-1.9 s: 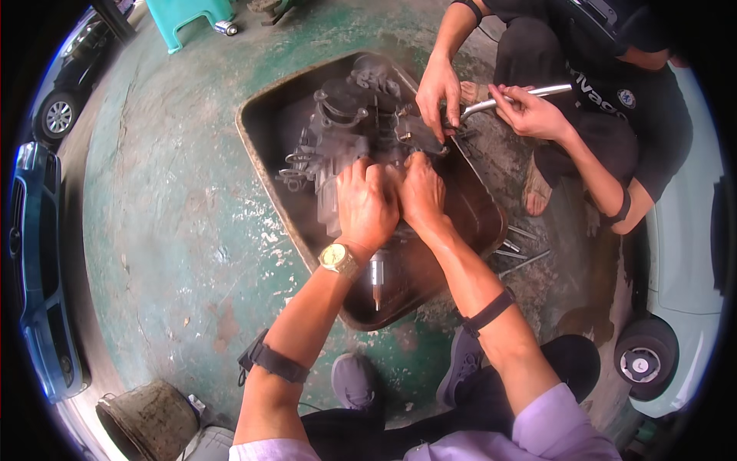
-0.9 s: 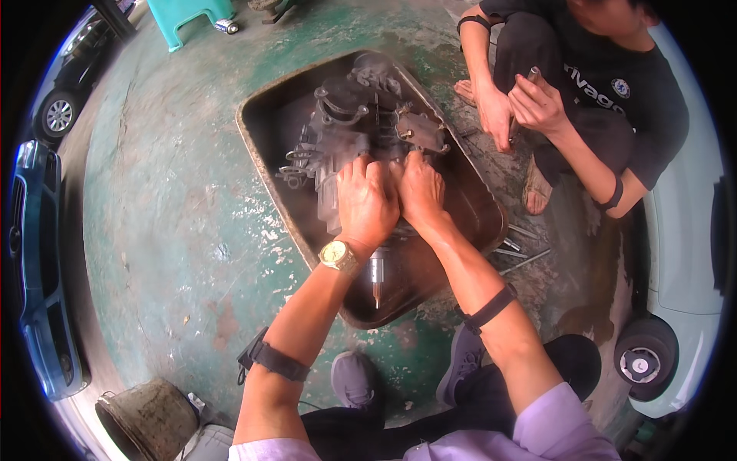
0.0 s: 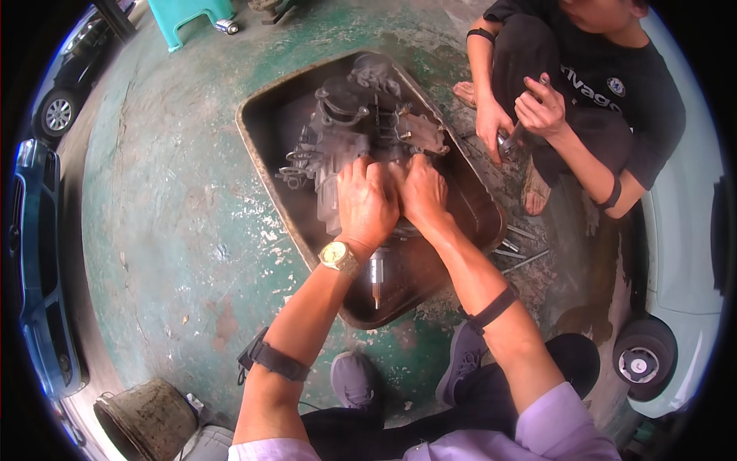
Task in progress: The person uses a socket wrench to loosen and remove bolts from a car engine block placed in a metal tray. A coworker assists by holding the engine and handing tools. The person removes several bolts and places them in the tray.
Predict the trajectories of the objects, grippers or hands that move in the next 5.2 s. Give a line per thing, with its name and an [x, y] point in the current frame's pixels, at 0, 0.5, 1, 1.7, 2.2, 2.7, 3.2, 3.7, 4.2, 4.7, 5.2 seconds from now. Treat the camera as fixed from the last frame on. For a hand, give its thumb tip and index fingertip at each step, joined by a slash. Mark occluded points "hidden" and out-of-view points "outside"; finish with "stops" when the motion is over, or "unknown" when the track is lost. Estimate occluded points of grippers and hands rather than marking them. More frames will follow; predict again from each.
grey metal engine block: [362, 153] [361, 154] [361, 155] [361, 154] [360, 155] [360, 156] [368, 153] [376, 149] [373, 151] [378, 146] [365, 152]
left hand: [388, 178]/[383, 172] [388, 176]/[384, 172] [389, 177]/[384, 172] [392, 174]/[385, 172] [391, 175]/[384, 173] [392, 173]/[384, 173] [389, 188]/[382, 172] [390, 167]/[373, 168] [372, 179]/[370, 165] [361, 166]/[363, 162] [356, 179]/[360, 169]
right hand: [394, 162]/[411, 168] [395, 162]/[410, 167] [397, 164]/[410, 171] [394, 162]/[408, 165] [391, 159]/[409, 163] [395, 158]/[412, 166] [445, 228]/[457, 227] [465, 287]/[467, 282] [475, 291]/[478, 288] [445, 217]/[452, 215] [387, 164]/[401, 168]

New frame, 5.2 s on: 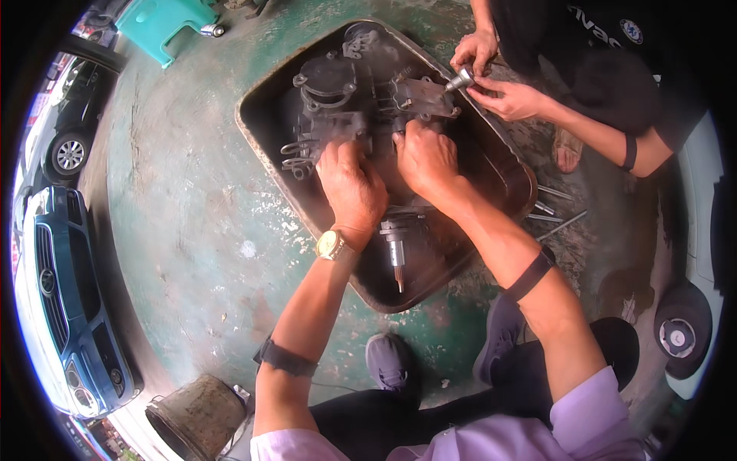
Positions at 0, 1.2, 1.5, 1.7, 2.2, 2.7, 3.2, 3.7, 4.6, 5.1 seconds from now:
left hand: [360, 161]/[362, 149] [366, 154]/[366, 148] [366, 153]/[366, 145] [369, 152]/[368, 146] [380, 139]/[373, 139] [374, 148]/[372, 145] [374, 146]/[372, 143] [375, 146]/[372, 142] [380, 149]/[375, 146] [380, 150]/[376, 148]
right hand: [394, 137]/[412, 138] [399, 130]/[415, 139] [401, 132]/[419, 137] [397, 134]/[414, 138] [398, 132]/[417, 136] [400, 133]/[417, 135] [400, 132]/[418, 135] [406, 131]/[422, 135] [413, 104]/[424, 98] [402, 98]/[425, 106]

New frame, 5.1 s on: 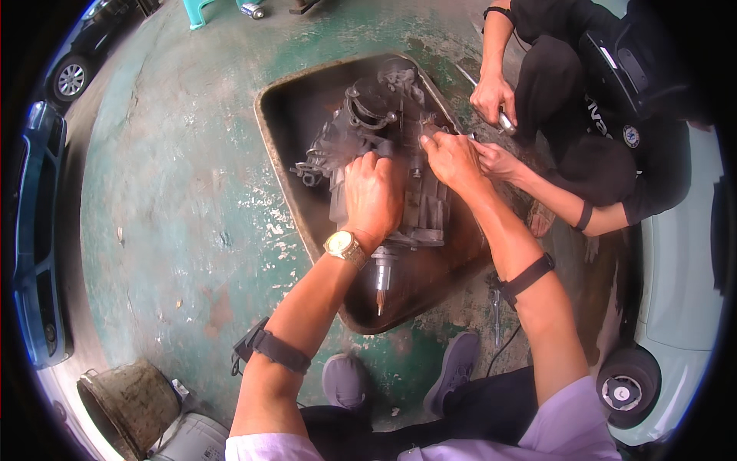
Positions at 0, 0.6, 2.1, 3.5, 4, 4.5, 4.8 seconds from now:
left hand: [393, 179]/[390, 177] [421, 175]/[415, 172] [407, 188]/[409, 176] [408, 183]/[412, 174] [411, 190]/[414, 177] stops
right hand: [422, 138]/[437, 152] [428, 147]/[438, 145] [421, 139]/[434, 143] [430, 135]/[440, 138] [428, 124]/[431, 119] [431, 114]/[440, 119] [427, 117]/[435, 117]

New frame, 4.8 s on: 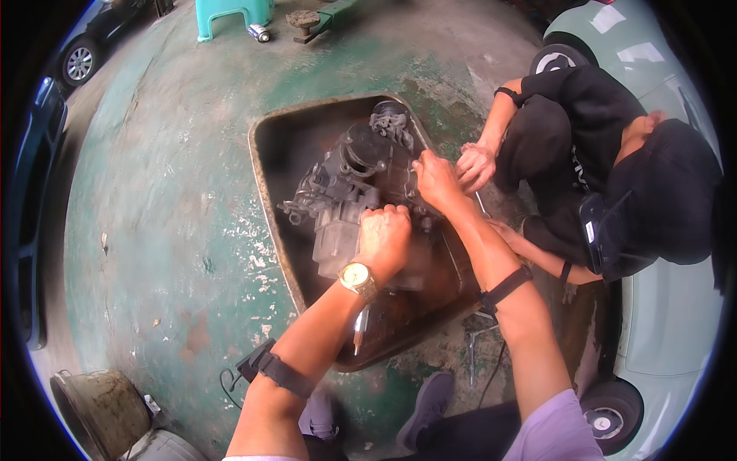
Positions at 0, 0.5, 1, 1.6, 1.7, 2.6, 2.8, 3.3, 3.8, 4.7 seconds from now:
left hand: [395, 234]/[399, 220] [395, 233]/[399, 219] [397, 232]/[400, 220] [405, 226]/[402, 222] [406, 226]/[401, 222] [410, 225]/[402, 220] [408, 226]/[401, 222] [411, 225]/[401, 222] [402, 233]/[403, 221] [402, 235]/[403, 219]

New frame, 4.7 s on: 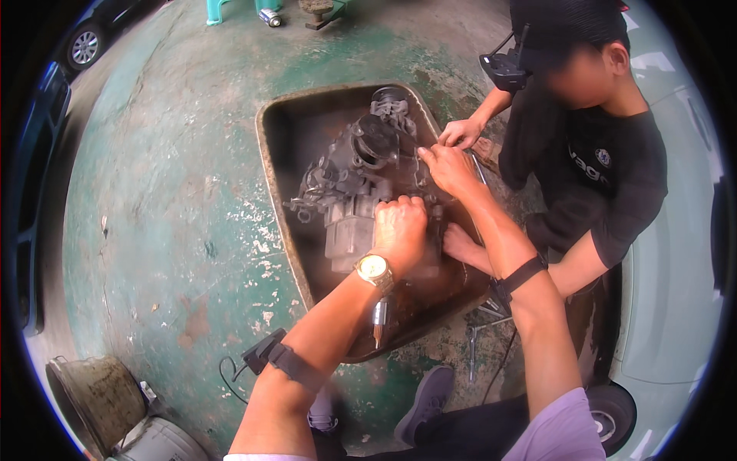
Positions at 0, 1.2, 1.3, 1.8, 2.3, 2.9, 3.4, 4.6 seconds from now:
left hand: [410, 226]/[411, 210] [407, 224]/[411, 212] [406, 226]/[410, 214] [429, 210]/[425, 201] [432, 206]/[427, 196] [409, 224]/[412, 213] [405, 227]/[409, 211] [404, 228]/[408, 214]
right hand: [423, 156]/[432, 157] [421, 183]/[431, 184] [420, 180]/[430, 184] [435, 164]/[443, 168] unknown

